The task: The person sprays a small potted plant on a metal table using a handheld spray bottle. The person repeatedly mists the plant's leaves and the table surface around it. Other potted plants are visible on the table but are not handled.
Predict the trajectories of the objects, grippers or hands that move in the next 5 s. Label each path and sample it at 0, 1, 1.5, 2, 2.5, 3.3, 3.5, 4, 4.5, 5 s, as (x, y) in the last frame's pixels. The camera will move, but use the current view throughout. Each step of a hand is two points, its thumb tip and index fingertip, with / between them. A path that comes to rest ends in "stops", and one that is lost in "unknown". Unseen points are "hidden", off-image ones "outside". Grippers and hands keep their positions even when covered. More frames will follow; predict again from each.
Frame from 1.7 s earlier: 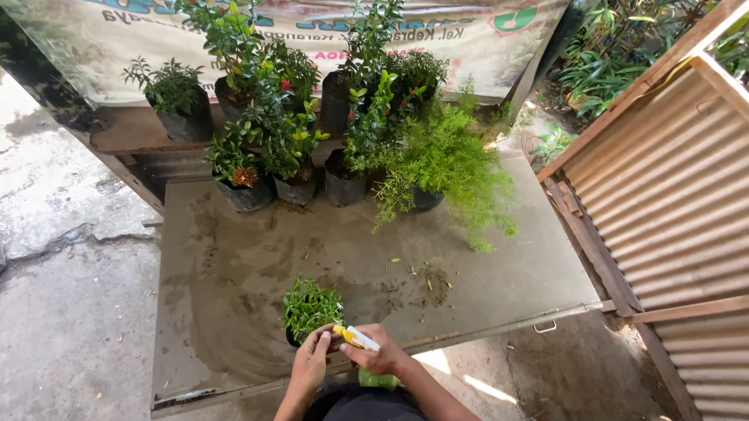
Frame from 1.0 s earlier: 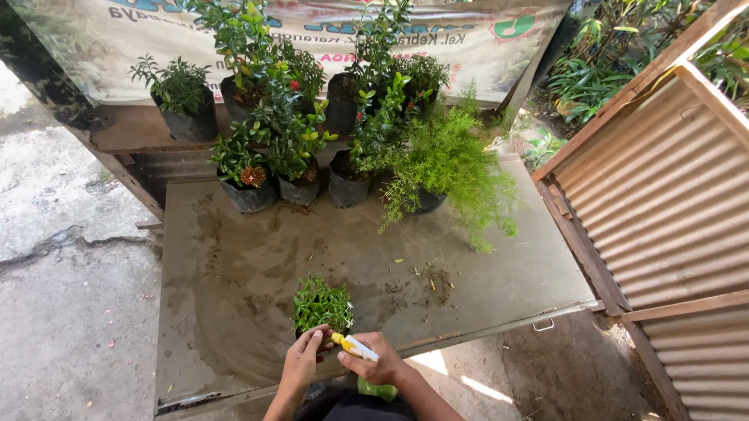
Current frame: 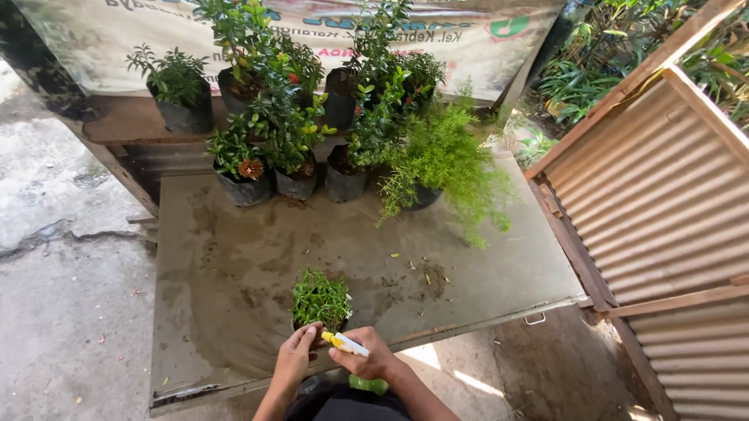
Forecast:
right hand: (334, 354)/(345, 357) (335, 358)/(346, 361) (333, 357)/(344, 360) (344, 342)/(354, 345) (340, 350)/(350, 353) (341, 358)/(352, 361) (340, 359)/(350, 361) (338, 360)/(349, 362) (334, 361)/(344, 361) (329, 369)/(341, 365)

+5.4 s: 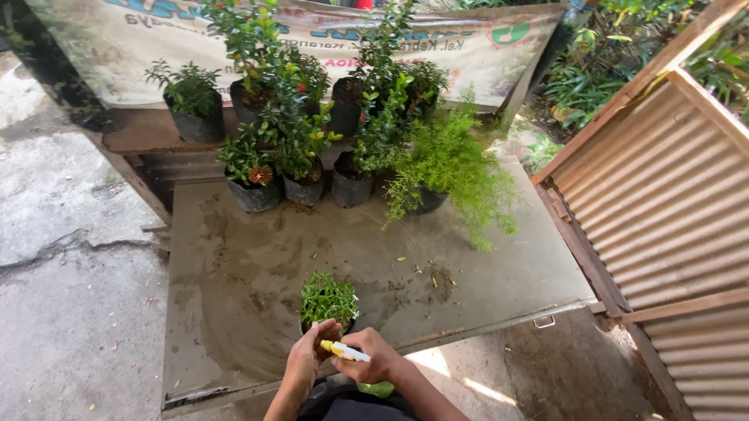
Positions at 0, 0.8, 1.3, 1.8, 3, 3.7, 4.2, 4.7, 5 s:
green spray bottle with white and yellow nozzle: (362, 361) (373, 351) (372, 350) (375, 338) (397, 314) (398, 322) (401, 327) (402, 326) (404, 321)
left hand: (313, 325)/(335, 322) (312, 317)/(332, 314) (315, 308)/(333, 304) (318, 307)/(335, 301) (328, 305)/(340, 296) (334, 309)/(345, 300) (339, 310)/(350, 303) (341, 310)/(352, 304) (346, 309)/(356, 302)
right hand: (336, 365)/(347, 360) (347, 344)/(358, 344) (347, 347)/(355, 344) (349, 339)/(358, 335) (375, 316)/(386, 312) (375, 327)/(381, 322) (379, 328)/(386, 322) stops

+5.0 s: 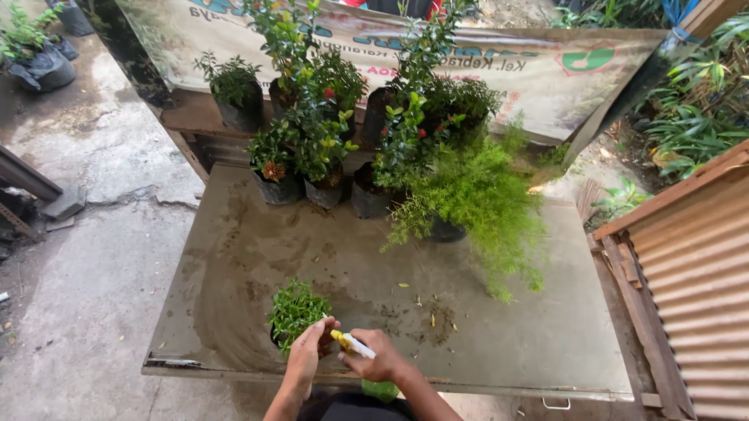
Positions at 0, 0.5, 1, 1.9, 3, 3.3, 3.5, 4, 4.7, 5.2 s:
green spray bottle with white and yellow nozzle: (367, 359) (378, 360) (377, 372) (379, 368) (374, 366) (374, 362) (369, 359) (370, 356) (366, 353) (365, 346)
left hand: (318, 327)/(333, 322) (331, 333)/(346, 329) (381, 401)/(365, 352) (387, 383)/(362, 340) (378, 385)/(357, 341) (381, 373)/(356, 333) (374, 371)/(355, 338) (373, 363)/(356, 344) (377, 351)/(360, 348) (375, 344)/(358, 338)
right hand: (343, 358)/(353, 353) (354, 354)/(358, 348) (351, 363)/(360, 361) (354, 361)/(359, 353) (361, 379)/(352, 353) (359, 367)/(358, 336) (365, 375)/(361, 337) (375, 396)/(368, 354) (381, 384)/(381, 337) (373, 384)/(370, 342)

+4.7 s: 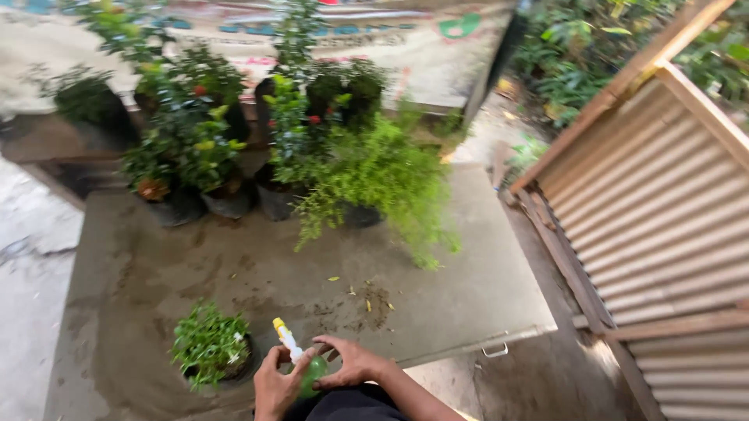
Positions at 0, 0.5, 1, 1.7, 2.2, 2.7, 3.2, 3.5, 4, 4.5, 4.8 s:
green spray bottle with white and yellow nozzle: (300, 359) (297, 352) (269, 371) (217, 401) (195, 415) (192, 413) (183, 413) (189, 412) (186, 417) stops
left hand: (310, 355)/(294, 356) (309, 347)/(290, 346) (279, 364)/(272, 352) (240, 392)/(226, 374) (218, 395)/(207, 402) (215, 396)/(207, 401) (207, 391)/(197, 401) (211, 397)/(199, 404) (216, 398)/(202, 407) (215, 402)/(215, 397) (212, 404)/(210, 397)
right hand: (319, 387)/(315, 338) (308, 390)/(304, 347) (284, 403)/(283, 375) outside/(226, 409) outside outside outside/(196, 414) outside/(202, 415) outside/(205, 411) outside/(207, 401) (221, 400)/(217, 379)

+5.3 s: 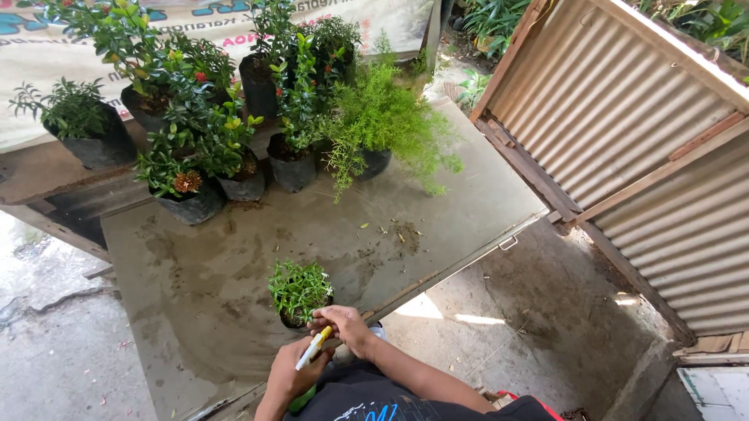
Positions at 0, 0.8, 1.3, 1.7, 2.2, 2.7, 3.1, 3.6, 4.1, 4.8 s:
green spray bottle with white and yellow nozzle: (305, 363) (298, 359) (293, 367) (288, 366) (295, 360) (294, 361) (297, 356) (303, 353) (301, 355) (300, 360)
left hand: (330, 356)/(322, 348) (322, 348)/(304, 357) (316, 351)/(303, 360) (309, 349)/(298, 357) (313, 339)/(303, 349) (311, 339)/(302, 343) (312, 335)/(302, 336) (314, 330)/(306, 336) (314, 330)/(307, 338) (316, 337)/(305, 350)
right hand: (326, 311)/(314, 317) (339, 309)/(332, 312) (388, 342)/(391, 346) (386, 343)/(389, 346) (387, 335)/(391, 338) (388, 335)/(393, 339) (389, 328)/(396, 331) (390, 329)/(400, 330) (392, 330)/(400, 331) (393, 339)/(397, 344)

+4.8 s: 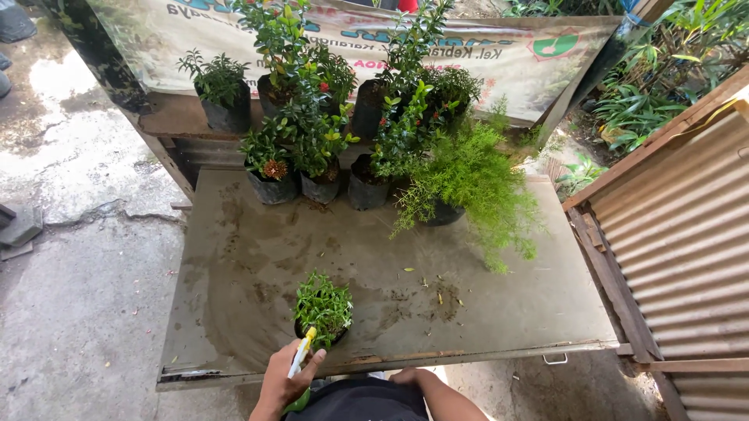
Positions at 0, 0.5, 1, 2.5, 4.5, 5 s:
green spray bottle with white and yellow nozzle: (297, 366) (291, 353) (282, 370) (291, 370) (315, 360) (312, 359)
left hand: (321, 353)/(306, 359) (312, 345)/(302, 347) (307, 361)/(296, 367) (315, 353)/(303, 359) (336, 345)/(326, 350) (331, 345)/(323, 344)

